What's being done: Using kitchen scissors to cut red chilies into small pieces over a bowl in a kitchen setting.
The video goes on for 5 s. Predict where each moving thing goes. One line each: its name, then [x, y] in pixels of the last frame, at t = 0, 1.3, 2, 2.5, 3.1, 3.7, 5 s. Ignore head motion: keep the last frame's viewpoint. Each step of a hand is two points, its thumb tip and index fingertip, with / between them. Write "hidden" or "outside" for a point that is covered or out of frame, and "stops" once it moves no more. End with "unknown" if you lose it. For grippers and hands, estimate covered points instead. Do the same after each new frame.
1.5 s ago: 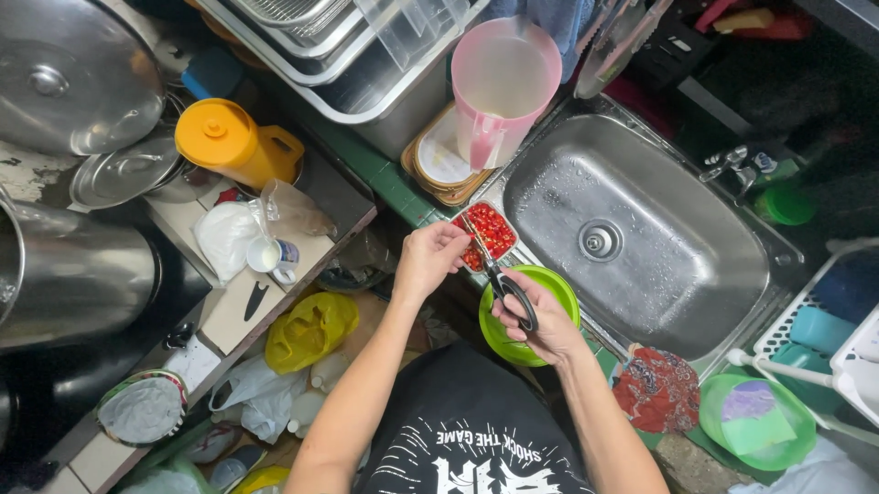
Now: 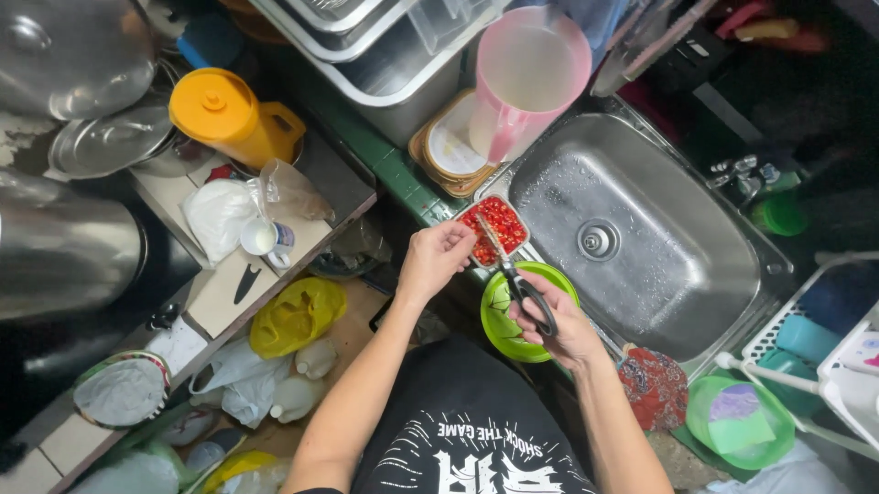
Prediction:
black-handled kitchen scissors: [511, 276] [514, 281] [530, 291] [537, 290] [533, 289] [549, 292] [548, 296]
left hand: [473, 241]/[474, 240] [372, 247]/[373, 239] [426, 201]/[424, 207] [441, 198]/[431, 192] [444, 202]/[441, 199] [436, 202]/[440, 208] [435, 197]/[442, 191]
right hand: [524, 302]/[512, 275] [522, 313]/[519, 311] [533, 322]/[533, 291] [541, 322]/[538, 291] [539, 319]/[536, 291] [554, 317]/[553, 293] [554, 317]/[553, 315]

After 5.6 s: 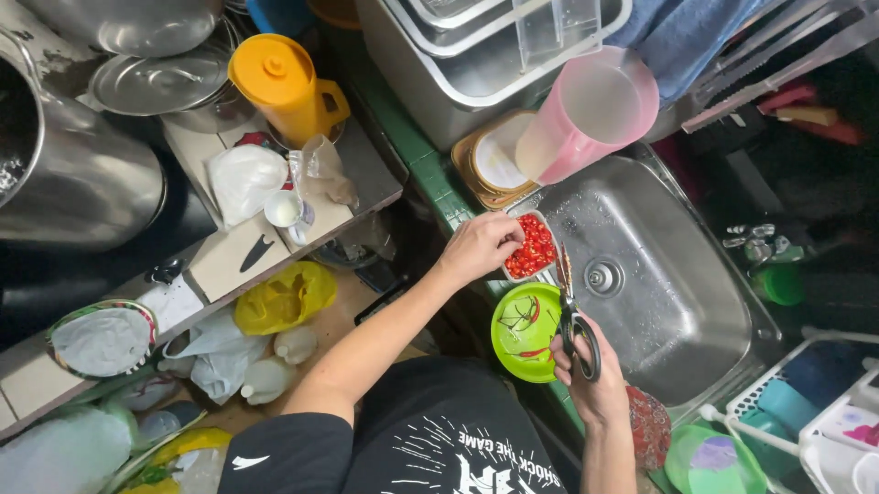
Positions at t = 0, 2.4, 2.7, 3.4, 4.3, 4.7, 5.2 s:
black-handled kitchen scissors: [570, 310] hidden [558, 292] [658, 368] [638, 356] [602, 344] [562, 284]
whole red chili: [532, 353] [532, 353] [532, 353] [532, 353] [544, 314] [552, 289] [537, 255]
left hand: [518, 243]/[518, 243] [198, 283]/[202, 294] [352, 297]/[339, 286] [546, 310]/[549, 305] [547, 336]/[556, 329] [558, 298]/[559, 287] [545, 261]/[545, 252]

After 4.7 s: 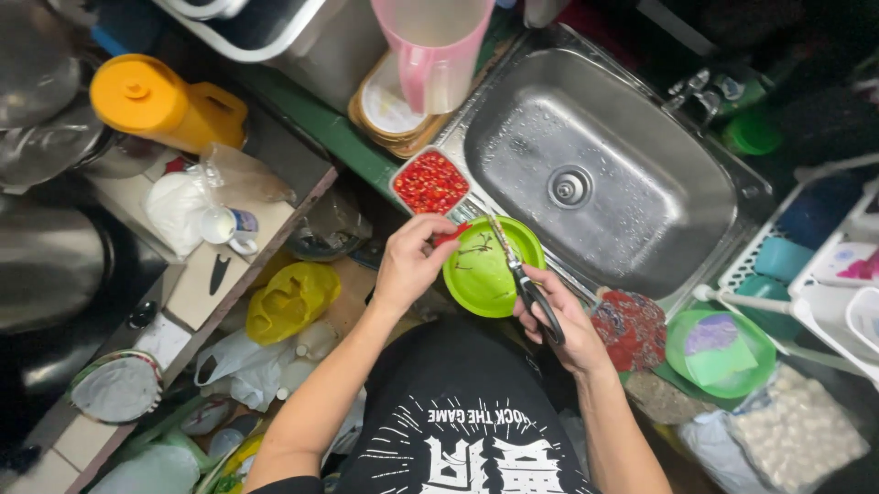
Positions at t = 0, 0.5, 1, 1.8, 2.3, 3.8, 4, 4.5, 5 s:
black-handled kitchen scissors: [519, 274] [455, 227] [451, 225] stops
whole red chili: [450, 235] [415, 205] [417, 200] [410, 197] [409, 189] [419, 198] [415, 191] [424, 197] [422, 196]
left hand: [459, 243]/[456, 231] [426, 210]/[421, 200] [419, 205]/[414, 190] [413, 204]/[414, 188] [411, 197]/[408, 182] [415, 201]/[416, 190] [412, 196]/[411, 185] [420, 204]/[420, 192] [418, 201]/[420, 192]
right hand: [537, 306]/[522, 269] [476, 255]/[455, 233] [469, 243]/[452, 225] [463, 245]/[448, 226] [473, 238]/[456, 247] [461, 249]/[447, 230] [469, 244]/[453, 241] [463, 242]/[451, 241] [461, 251]/[449, 235]

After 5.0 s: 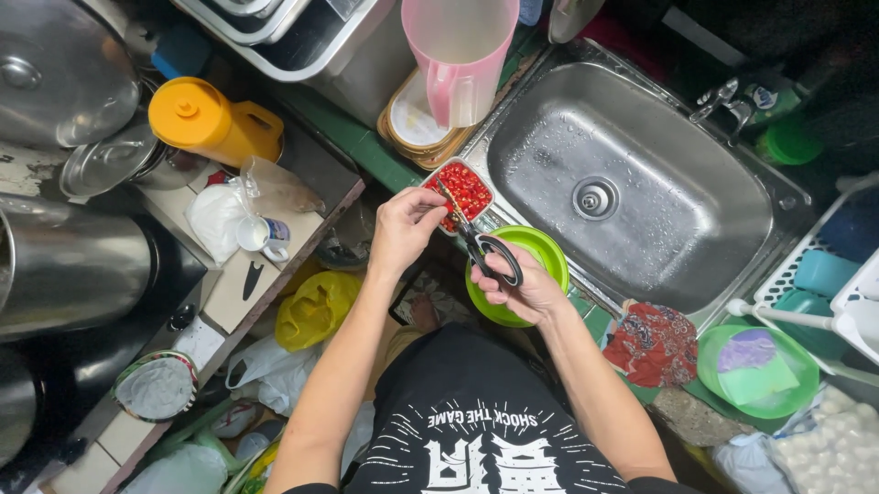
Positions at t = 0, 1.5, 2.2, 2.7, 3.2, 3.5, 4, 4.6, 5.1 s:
black-handled kitchen scissors: [471, 236] [469, 230] [471, 234] [468, 230] [471, 227] [467, 231] [466, 233] [494, 230] [548, 242]
whole red chili: [446, 204] [445, 201] [440, 199] [447, 202] [451, 201] [446, 198] [444, 202] [411, 244] hidden
left hand: [443, 210]/[445, 200] [437, 206]/[439, 199] [435, 200]/[434, 195] [445, 206]/[444, 203] [448, 204]/[448, 204] [443, 204]/[445, 202] [442, 208]/[444, 205] [405, 249]/[404, 245] [337, 268]/[333, 253]
right hand: [485, 258]/[473, 242] [481, 250]/[468, 232] [487, 248]/[472, 236] [484, 244]/[470, 228] [487, 244]/[472, 225] [481, 254]/[468, 231] [484, 248]/[469, 231] [514, 249]/[498, 226] [572, 271]/[557, 276]

